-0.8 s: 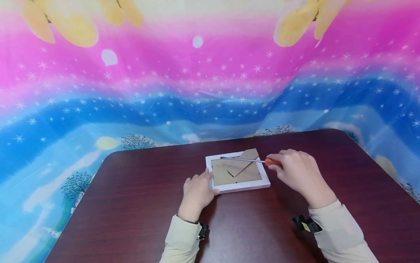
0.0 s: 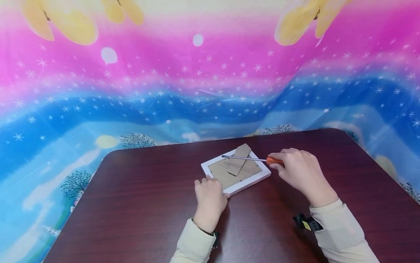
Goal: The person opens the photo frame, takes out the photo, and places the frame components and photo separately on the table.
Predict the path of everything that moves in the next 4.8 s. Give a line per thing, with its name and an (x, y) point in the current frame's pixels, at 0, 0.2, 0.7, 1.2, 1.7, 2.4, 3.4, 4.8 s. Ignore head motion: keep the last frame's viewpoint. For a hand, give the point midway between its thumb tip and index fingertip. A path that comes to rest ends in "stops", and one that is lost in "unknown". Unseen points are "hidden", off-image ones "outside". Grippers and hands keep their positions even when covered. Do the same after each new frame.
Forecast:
orange-handled screwdriver: (265, 160) (265, 160) (265, 161) (265, 161) (264, 162) (265, 162) (276, 155) (286, 152)
left hand: (223, 189) (223, 189) (215, 178) (214, 179) (215, 181) (223, 190) (223, 185) (221, 191)
right hand: (274, 161) (273, 161) (273, 161) (273, 162) (272, 163) (271, 163) (285, 157) (296, 155)

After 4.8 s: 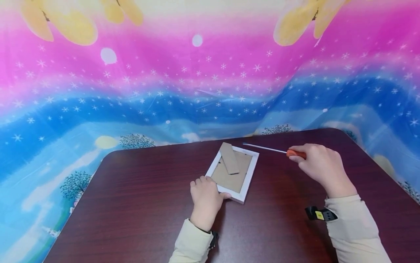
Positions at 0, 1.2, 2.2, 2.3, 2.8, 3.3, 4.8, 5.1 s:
orange-handled screwdriver: (285, 152) (285, 153) (284, 153) (284, 153) (284, 153) (283, 153) (265, 168) (263, 168)
left hand: (221, 191) (220, 182) (227, 191) (226, 189) stops
right hand: (295, 155) (295, 155) (292, 155) (293, 155) (292, 155) (292, 156) (272, 168) (271, 169)

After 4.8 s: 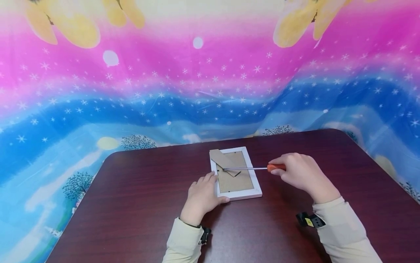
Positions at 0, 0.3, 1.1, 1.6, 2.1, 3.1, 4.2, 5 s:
orange-handled screwdriver: (266, 168) (264, 169) (261, 169) (260, 169) (258, 166) (248, 159) (233, 153) (242, 157)
right hand: (273, 169) (271, 169) (268, 170) (267, 170) (267, 166) (262, 159) (237, 159) (256, 158)

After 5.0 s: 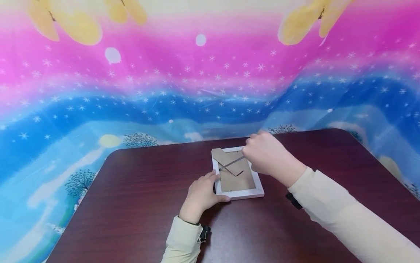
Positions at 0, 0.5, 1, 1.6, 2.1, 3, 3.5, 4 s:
orange-handled screwdriver: (244, 157) (255, 161) (261, 168) (267, 167) (276, 162) (281, 159) stops
right hand: (259, 157) (264, 162) (268, 168) (274, 168) (284, 163) (290, 161) stops

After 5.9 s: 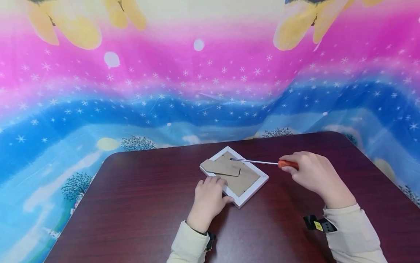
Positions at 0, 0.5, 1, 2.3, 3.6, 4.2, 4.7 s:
left hand: (231, 192) (219, 181) (219, 182) (222, 186) (215, 185) (216, 184) (217, 191)

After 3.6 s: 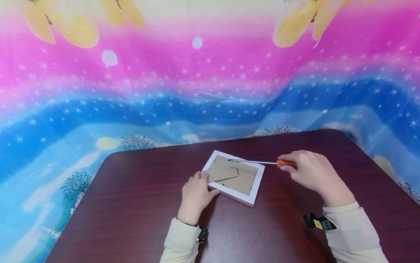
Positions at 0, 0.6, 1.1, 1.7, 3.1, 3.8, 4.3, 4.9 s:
white photo frame with brown backing: (233, 177) (232, 173) (234, 173) (240, 171) stops
orange-handled screwdriver: (275, 163) (274, 164) (275, 164) (275, 164) (264, 168) (257, 169) (255, 162) (237, 148)
left hand: (215, 184) (215, 183) (217, 190) (224, 191) (225, 184) stops
right hand: (283, 164) (282, 165) (282, 165) (282, 165) (272, 169) (264, 171) (263, 161) (246, 143)

